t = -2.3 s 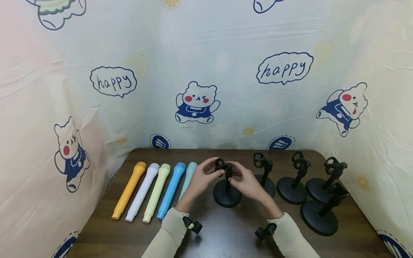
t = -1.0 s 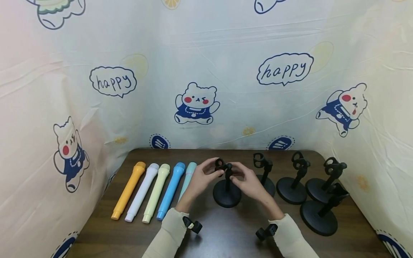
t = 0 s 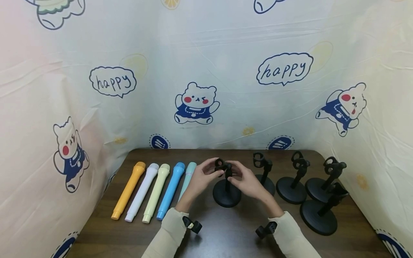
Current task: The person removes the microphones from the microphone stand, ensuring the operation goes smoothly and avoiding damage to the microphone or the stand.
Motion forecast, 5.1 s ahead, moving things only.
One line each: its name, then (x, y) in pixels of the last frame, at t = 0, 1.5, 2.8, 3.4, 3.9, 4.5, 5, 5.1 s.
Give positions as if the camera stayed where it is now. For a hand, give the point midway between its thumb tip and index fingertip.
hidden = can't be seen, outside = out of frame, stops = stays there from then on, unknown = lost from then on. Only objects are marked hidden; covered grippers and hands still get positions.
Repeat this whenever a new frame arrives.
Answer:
black microphone stand with round base: (227, 185) (226, 185) (231, 193) (242, 198) (258, 201) (273, 204) (283, 206) (284, 206)
left hand: (216, 166) (214, 166) (220, 172) (217, 175) (200, 172) (182, 175) stops
right hand: (220, 170) (220, 174) (226, 181) (240, 186) (257, 188) (275, 191) (285, 194) (286, 194)

